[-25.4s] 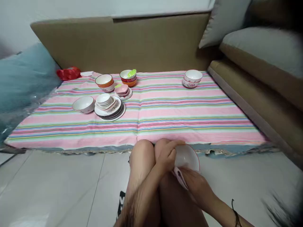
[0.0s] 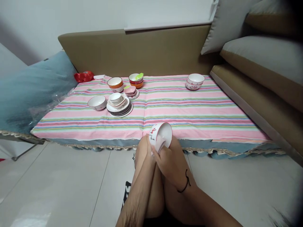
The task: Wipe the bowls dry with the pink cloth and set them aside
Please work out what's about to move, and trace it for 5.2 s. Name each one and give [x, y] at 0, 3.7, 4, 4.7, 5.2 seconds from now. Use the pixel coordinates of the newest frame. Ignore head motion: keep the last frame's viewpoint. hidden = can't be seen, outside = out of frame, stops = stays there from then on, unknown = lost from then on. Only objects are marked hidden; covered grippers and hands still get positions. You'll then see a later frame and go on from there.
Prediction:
white bowl with red rim: hidden hidden [154, 113] [150, 100] [153, 100]
pink cloth: hidden [179, 118] [173, 112] [168, 108] [165, 103]

